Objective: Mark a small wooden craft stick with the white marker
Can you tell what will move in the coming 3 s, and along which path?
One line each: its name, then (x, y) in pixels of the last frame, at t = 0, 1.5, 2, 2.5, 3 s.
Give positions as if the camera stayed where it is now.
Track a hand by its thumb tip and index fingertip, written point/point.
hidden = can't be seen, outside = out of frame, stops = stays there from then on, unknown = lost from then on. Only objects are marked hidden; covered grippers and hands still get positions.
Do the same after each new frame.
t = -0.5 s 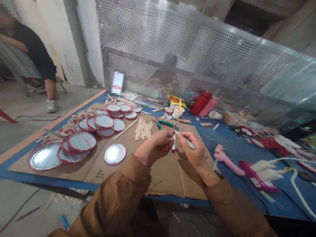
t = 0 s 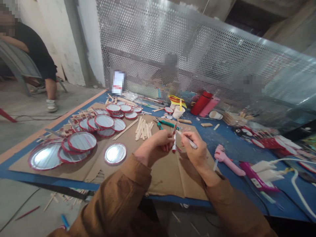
white marker: (189, 141) (189, 141) (189, 140) (193, 135) (197, 131)
left hand: (174, 140)/(172, 146) (174, 141)/(172, 146) (173, 141)/(173, 145) (178, 134)/(177, 141) (181, 139)/(178, 143)
right hand: (183, 136)/(182, 136) (184, 136)/(182, 137) (185, 135)/(183, 136) (187, 132)/(187, 129) (192, 129)/(191, 125)

